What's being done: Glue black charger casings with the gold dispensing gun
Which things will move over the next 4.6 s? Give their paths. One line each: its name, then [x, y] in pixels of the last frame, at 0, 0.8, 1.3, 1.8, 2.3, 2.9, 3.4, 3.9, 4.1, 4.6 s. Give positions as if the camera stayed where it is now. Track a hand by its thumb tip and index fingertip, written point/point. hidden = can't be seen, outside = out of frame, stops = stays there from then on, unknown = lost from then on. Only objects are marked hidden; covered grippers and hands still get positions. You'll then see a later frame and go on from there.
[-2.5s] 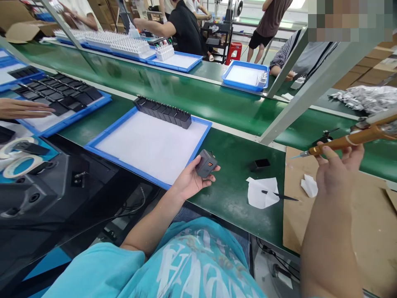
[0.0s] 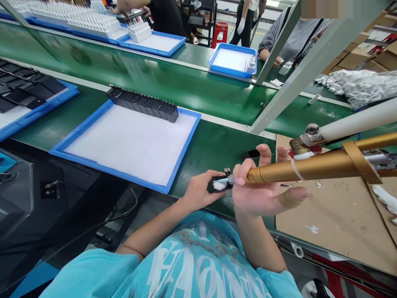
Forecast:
gold dispensing gun: [316, 167] [333, 173] [333, 175] [334, 177] [335, 178] [332, 169] [326, 166] [331, 171] [331, 173] [332, 167]
black charger casing: [218, 184] [212, 173] [209, 177] [208, 175] [210, 175] [188, 133] [185, 126] [181, 118] [179, 115] [179, 115]
black charger casing: [310, 126] [310, 126] [310, 126] [310, 126] [310, 126] [310, 126] [198, 93] [214, 97] [218, 141] [214, 173]
left hand: [226, 190]/[222, 175] [213, 176]/[221, 167] [215, 178]/[218, 173] [213, 179]/[218, 171] [209, 167]/[214, 156] [190, 134]/[190, 121] [197, 107]/[193, 93] [210, 111]/[210, 95] [210, 150]/[222, 134] [222, 183]/[223, 153]
right hand: [306, 186]/[279, 148] [319, 193]/[297, 162] [317, 193]/[300, 165] [321, 195]/[301, 165] [322, 197]/[301, 167] [317, 188]/[302, 163] [308, 181]/[299, 159] [311, 188]/[301, 161] [311, 187]/[311, 163] [309, 183]/[311, 162]

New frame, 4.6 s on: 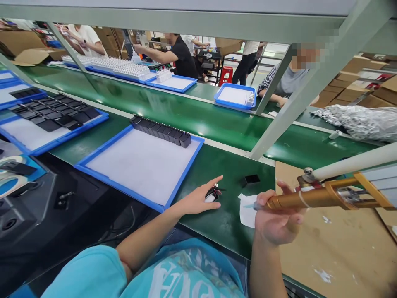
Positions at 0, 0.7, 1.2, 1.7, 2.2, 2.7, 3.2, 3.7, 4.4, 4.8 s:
gold dispensing gun: [316, 198] [316, 196] [318, 196] [315, 196] [300, 190] [301, 192] [295, 189] [292, 192] [293, 191] [296, 189]
black charger casing: [212, 195] [216, 199] [214, 199] [213, 201] [211, 204] [211, 206] [213, 203] [218, 205] [219, 203] [212, 198]
left hand: [220, 207]/[222, 177] [220, 191]/[222, 191] [219, 193]/[222, 193] [217, 212]/[217, 188] [216, 208]/[214, 197] [216, 212]/[215, 199] [219, 209]/[216, 198] [225, 212]/[223, 197] [224, 211]/[221, 197] [217, 205]/[215, 193]
right hand: [298, 213]/[298, 191] [296, 212]/[295, 190] [294, 211]/[294, 190] [294, 208]/[291, 185] [277, 203]/[267, 176] [278, 204]/[263, 184] [272, 201]/[263, 176] [267, 203]/[258, 178] [270, 201]/[262, 177] [279, 205]/[270, 177]

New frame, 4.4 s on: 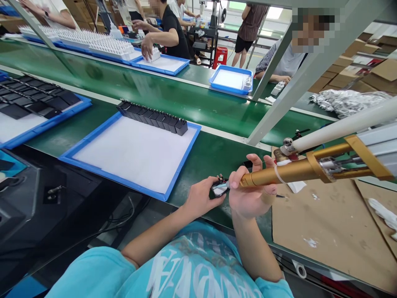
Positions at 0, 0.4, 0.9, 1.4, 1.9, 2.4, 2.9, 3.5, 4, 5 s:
gold dispensing gun: [298, 171] [300, 169] [310, 171] [312, 171] [313, 173] [312, 175] [312, 176] [313, 175] [311, 175] [305, 175]
black charger casing: [220, 188] [213, 184] [209, 181] [211, 184] [212, 184] [212, 182] [213, 184] [213, 179] [204, 174] [116, 112]
left hand: [224, 195]/[221, 182] [216, 190]/[214, 179] [212, 176]/[215, 168] [221, 185]/[220, 181] [217, 183]/[221, 177] [220, 181]/[224, 178] [218, 186]/[219, 175] [216, 182]/[217, 171] [199, 163]/[212, 160] [120, 116]/[114, 109]
right hand: [274, 182]/[265, 159] [282, 185]/[272, 159] [293, 184]/[287, 162] [293, 183]/[288, 165] [293, 185]/[287, 168] [292, 186]/[288, 168] [295, 186]/[288, 171] [296, 188]/[288, 170] [297, 190]/[291, 167] [294, 185]/[291, 169]

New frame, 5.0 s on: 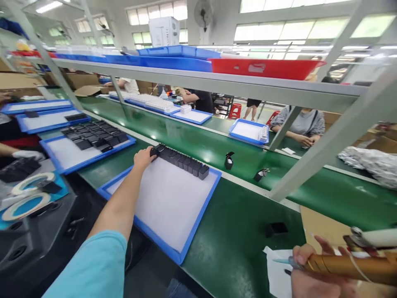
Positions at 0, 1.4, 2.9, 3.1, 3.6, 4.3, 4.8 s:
gold dispensing gun: [366, 269] [372, 274] [373, 265] [369, 263] [357, 262] [357, 263] [351, 262]
black charger casing: [229, 163] [252, 162] [245, 252] [236, 250] [238, 257] [237, 256] [247, 257]
left hand: [156, 155]/[153, 149] [242, 170]/[243, 151] [238, 258]/[254, 245] [231, 259]/[232, 233] [238, 265]/[239, 244] [239, 264]/[237, 242] [251, 266]/[251, 245]
right hand: [354, 282]/[342, 252] [353, 290]/[330, 253] [333, 271]/[347, 254] [336, 272]/[330, 242] [333, 274]/[306, 231] [335, 275]/[309, 233] [325, 272]/[298, 239]

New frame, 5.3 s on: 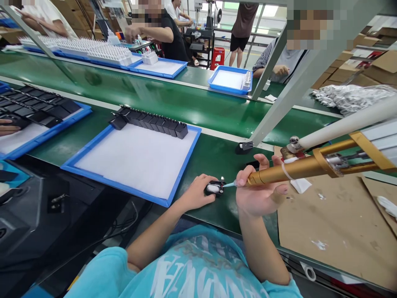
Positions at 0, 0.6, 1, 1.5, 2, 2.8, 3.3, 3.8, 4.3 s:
gold dispensing gun: [302, 168] [308, 169] [310, 172] stops
black charger casing: [214, 188] [214, 179] [217, 178] [217, 178] [212, 183] [209, 189] [212, 190] [213, 187] [216, 184]
left hand: [211, 194]/[219, 181] [214, 190]/[209, 169] [213, 188]/[214, 171] [213, 188]/[212, 172] [214, 195]/[205, 169] [212, 192]/[215, 187] [213, 190]/[215, 182] [213, 187]/[215, 181] [216, 187]/[214, 179]
right hand: [286, 182]/[274, 157] [292, 181]/[283, 160] [294, 184]/[285, 162] [293, 183]/[285, 163] [293, 184]/[286, 164] [292, 184]/[287, 163] [289, 183]/[287, 163] [291, 183]/[286, 163] [294, 184]/[285, 164]

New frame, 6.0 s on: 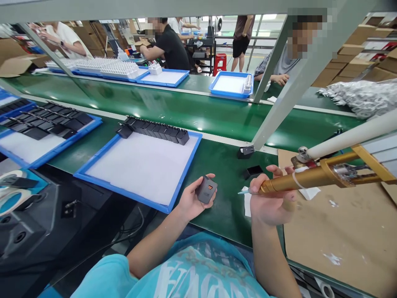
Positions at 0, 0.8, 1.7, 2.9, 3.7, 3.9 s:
gold dispensing gun: [311, 177] [307, 177] [313, 174] [311, 178] [307, 178] [300, 176]
black charger casing: [207, 190] [122, 131] [127, 135] stops
black charger casing: [246, 151] [246, 151] [238, 152] [209, 197] stops
left hand: [204, 176]/[214, 176] [134, 134]/[127, 124] [238, 160]/[242, 148] [193, 180]/[194, 180] [215, 204]/[212, 185] [216, 203]/[213, 191]
right hand: [292, 190]/[287, 169] [293, 192]/[288, 169] [290, 189]/[286, 170] [288, 190]/[286, 169] [284, 190]/[281, 167] [278, 191]/[272, 164]

